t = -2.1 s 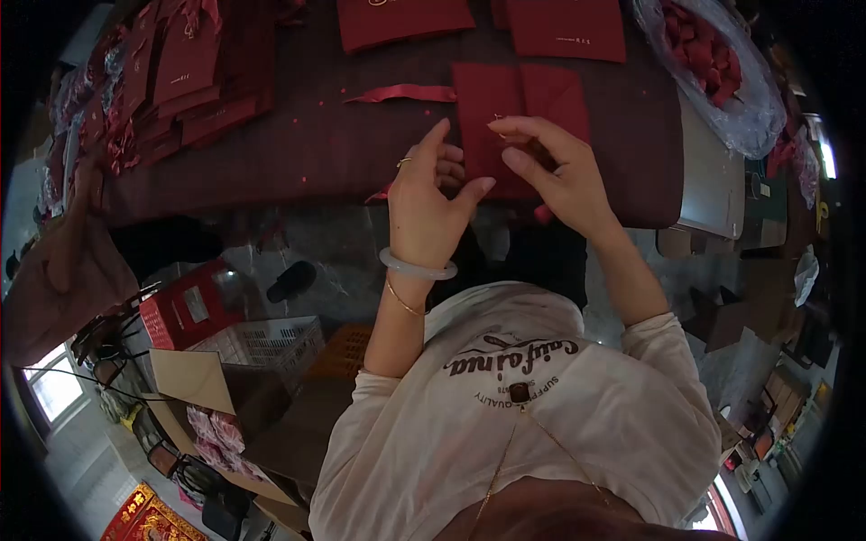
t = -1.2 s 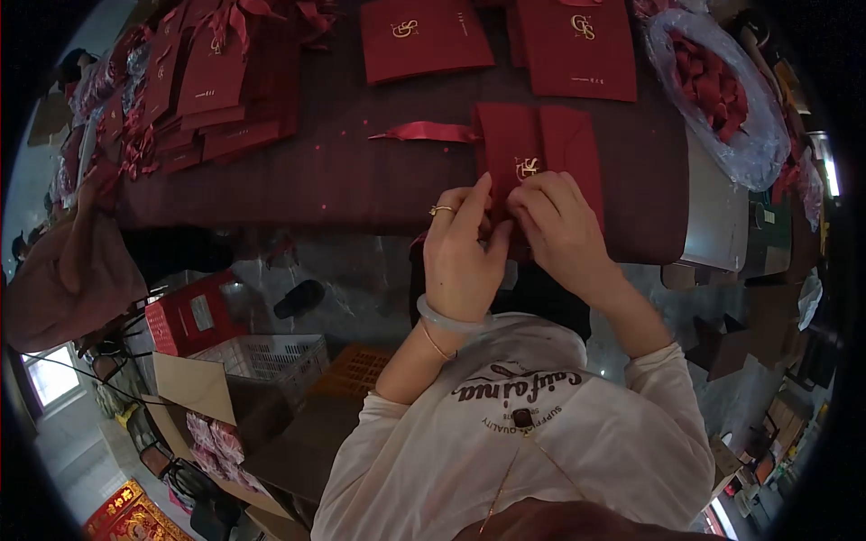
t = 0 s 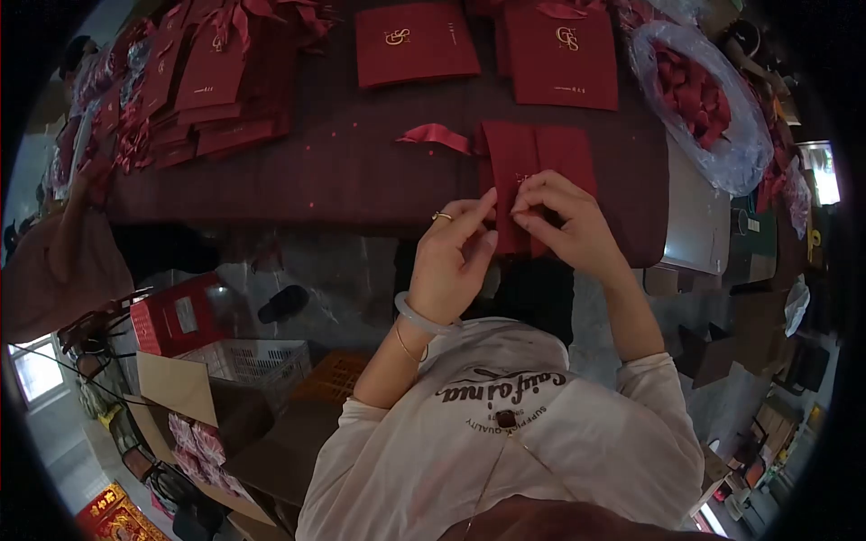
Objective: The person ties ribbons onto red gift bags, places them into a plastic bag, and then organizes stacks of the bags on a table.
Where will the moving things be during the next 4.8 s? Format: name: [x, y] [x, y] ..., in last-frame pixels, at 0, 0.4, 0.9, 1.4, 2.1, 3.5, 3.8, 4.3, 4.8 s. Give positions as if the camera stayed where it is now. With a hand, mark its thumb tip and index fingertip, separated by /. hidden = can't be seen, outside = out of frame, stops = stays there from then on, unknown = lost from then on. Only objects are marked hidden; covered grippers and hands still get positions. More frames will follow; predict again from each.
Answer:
red gift bag with gold logo: [537, 169] [543, 169] [545, 176] [534, 193] [527, 231] [532, 250] [528, 255] [528, 256] [541, 249]
red satin ribbon: [530, 223] [531, 231] [529, 225] [518, 231] [562, 238] [528, 285] [525, 295] [534, 287] [560, 238]
left hand: [487, 241]/[496, 195] [486, 229]/[501, 186] [474, 228]/[485, 203] [409, 276]/[417, 264] [482, 220]/[453, 184] [500, 246]/[489, 214] [501, 255]/[495, 222] [494, 252]/[486, 222] [478, 229]/[477, 219]
right hand: [523, 220]/[522, 207] [520, 221]/[520, 209] [527, 228]/[522, 204] [547, 237]/[539, 211] [656, 230]/[670, 194] [521, 231]/[522, 215] [531, 247]/[529, 234] [508, 227]/[505, 211] [583, 153]/[536, 168]

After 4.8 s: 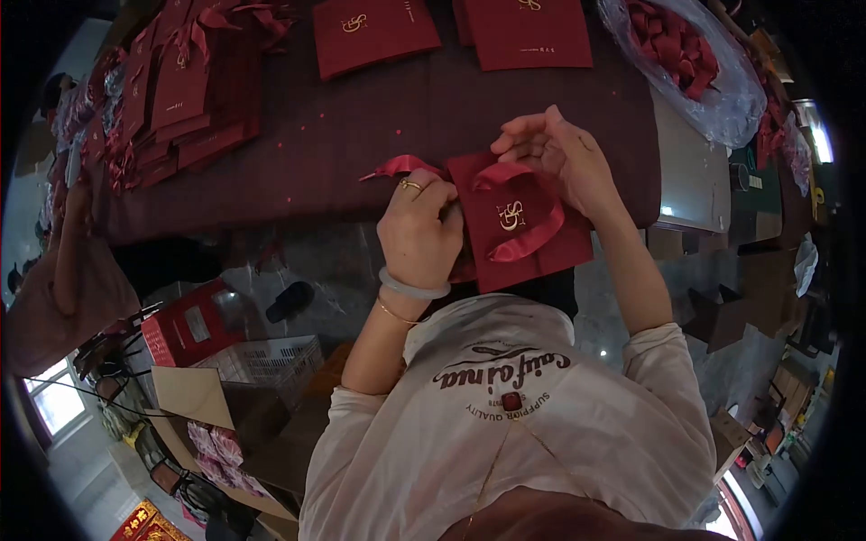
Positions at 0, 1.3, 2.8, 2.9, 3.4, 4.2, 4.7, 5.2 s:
stack of red gift bags: [528, 28] [528, 28] [548, 61] outside outside outside outside outside
red gift bag with gold logo: [375, 30] [375, 30] [375, 30] [375, 30] [375, 30] [375, 30] [435, 103] [513, 141]
red satin ribbon: [541, 203] [472, 216] hidden hidden hidden hidden hidden hidden
left hand: [453, 202]/[450, 192] [465, 268]/[461, 243] [544, 95]/[488, 43] outside outside outside [452, 168]/[441, 110] [479, 231]/[475, 200]
right hand: [553, 110]/[506, 132] [535, 131]/[501, 133] [588, 78]/[612, 40] outside outside outside [671, 70]/[677, 60] [739, 37]/[732, 36]

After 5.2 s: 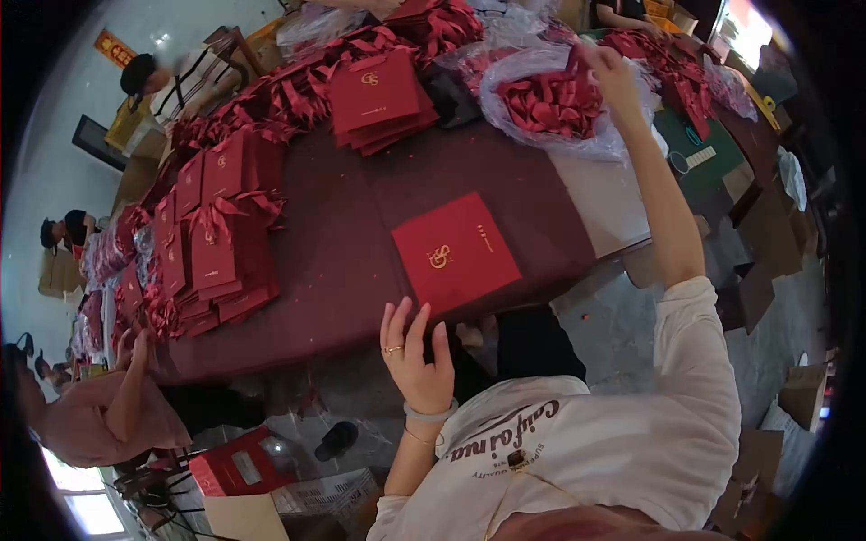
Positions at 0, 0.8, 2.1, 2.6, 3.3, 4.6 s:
red satin ribbon: [574, 65] [515, 341] [549, 333] [467, 255] [473, 259] hidden
left hand: [438, 327]/[425, 307] [427, 357]/[449, 361] [413, 312]/[398, 299] [460, 297]/[414, 267] [438, 309]/[400, 282] [443, 321]/[413, 299]
right hand: [585, 52]/[584, 53] [524, 347]/[508, 354] [504, 241]/[490, 222] [473, 261]/[462, 247] [470, 266]/[460, 257] [447, 305]/[441, 294]

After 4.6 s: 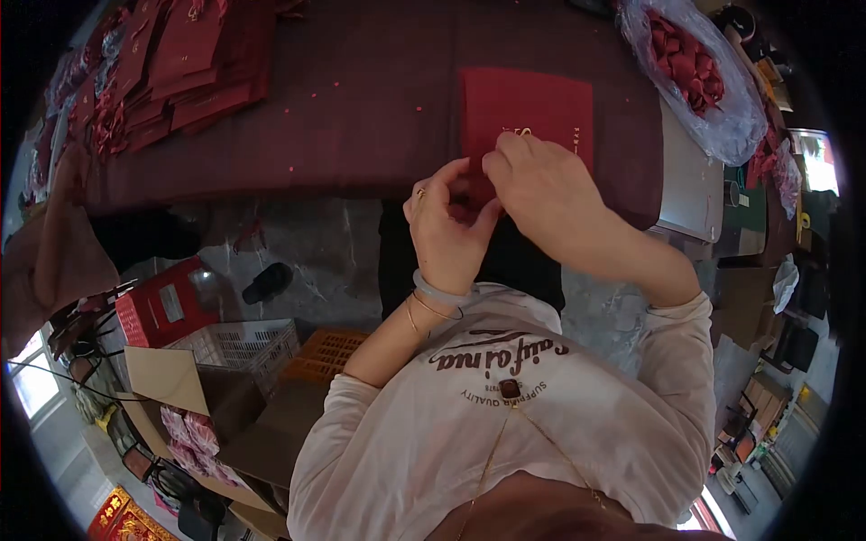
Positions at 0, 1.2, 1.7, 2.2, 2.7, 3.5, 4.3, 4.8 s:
red gift bag with gold logo: [525, 133] [526, 140] [524, 145] [524, 144] [514, 168] [529, 211] [525, 203] [529, 198]
red satin ribbon: hidden [522, 184] [504, 188] [536, 173] [544, 207] [509, 242] [523, 236] [540, 177]
left hand: [488, 204]/[468, 162] [487, 195]/[494, 159] [383, 228]/[396, 206] [494, 155]/[460, 122] [469, 197]/[444, 164] [482, 208]/[477, 182] [491, 212]/[475, 180] [477, 189]/[471, 156]
right hand: [508, 189]/[506, 172] [524, 181]/[518, 172] [548, 190]/[541, 162] [564, 177]/[553, 161] [638, 218]/[623, 210] [518, 193]/[517, 179] [501, 204]/[499, 188] [594, 116]/[534, 120]

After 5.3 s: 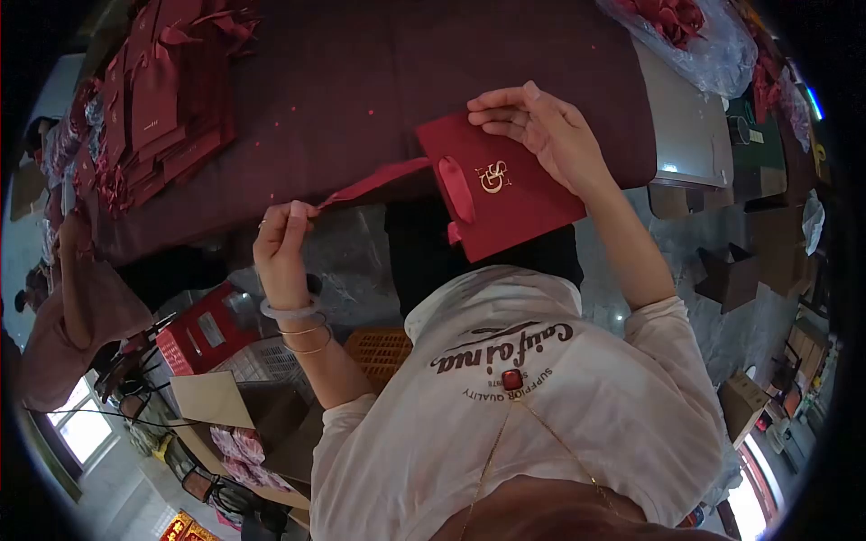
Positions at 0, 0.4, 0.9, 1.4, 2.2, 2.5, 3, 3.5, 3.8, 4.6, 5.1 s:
red gift bag with gold logo: [503, 180] [500, 181] [461, 61] [461, 61] [461, 61] [461, 61] [460, 58] [474, 127] [469, 128] [463, 126] [465, 122]
red satin ribbon: [426, 168] [453, 186] [379, 133] [379, 133] [379, 133] [379, 133] [372, 23] [391, 116] [381, 116] [372, 133] [375, 139]
red satin ribbon: hidden hidden hidden outside [491, 198] [559, 221] [552, 197] [544, 169] [537, 151] [467, 162] [486, 172]
left hand: [298, 205]/[310, 207] [441, 244]/[432, 207] [414, 64]/[360, 30] [506, 173]/[516, 156] [506, 207]/[522, 202] [550, 252]/[548, 248] [434, 100]/[394, 76] [461, 183]/[409, 132] [445, 184]/[405, 137] [444, 206]/[410, 143] [445, 200]/[414, 140]
right hand: [531, 81]/[483, 102] [527, 88]/[483, 103] [697, 27]/[696, 22] outside [560, 246]/[546, 209] [582, 155]/[560, 158] [538, 84]/[524, 61] [541, 179]/[533, 148] [532, 157]/[513, 122] [459, 170]/[458, 158] [463, 183]/[445, 162]

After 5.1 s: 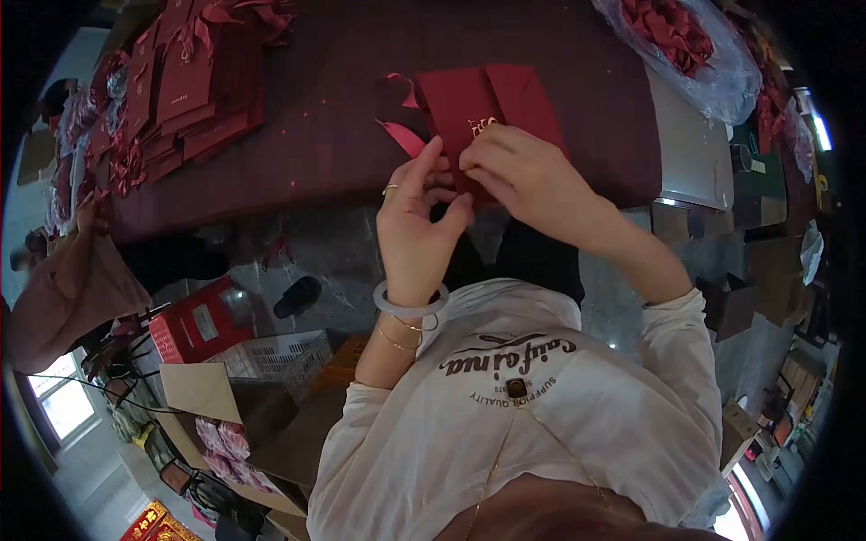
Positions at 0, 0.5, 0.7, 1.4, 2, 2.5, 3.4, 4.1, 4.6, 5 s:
red gift bag with gold logo: [490, 130] [514, 127] [513, 124] [511, 131] [474, 143] [477, 180] [515, 265] [523, 189] [523, 114] [523, 118]
red satin ribbon: [405, 137] [406, 129] [409, 125] [423, 149] [369, 107] [393, 128] [433, 243] [446, 95] [451, 34] [452, 46]
red satin ribbon: [506, 177] [523, 189] [519, 170] [470, 175] [527, 153] [504, 216] [532, 324] [553, 234] [462, 67] [438, 78]
left hand: [466, 200]/[442, 141] [470, 176]/[459, 125] [459, 166]/[466, 126] [406, 148]/[394, 141] [429, 145]/[407, 124] [442, 184]/[424, 157] [486, 295]/[460, 241] [495, 185]/[500, 144] [395, 62]/[391, 62] [413, 114]/[407, 86]
right hand: [484, 185]/[470, 163] [502, 164]/[491, 153] [503, 171]/[485, 140] [516, 187]/[503, 165] [608, 144]/[604, 124] [498, 154]/[483, 135] [512, 271]/[511, 255] [524, 171]/[524, 155] [568, 52]/[533, 51] [527, 72]/[518, 56]

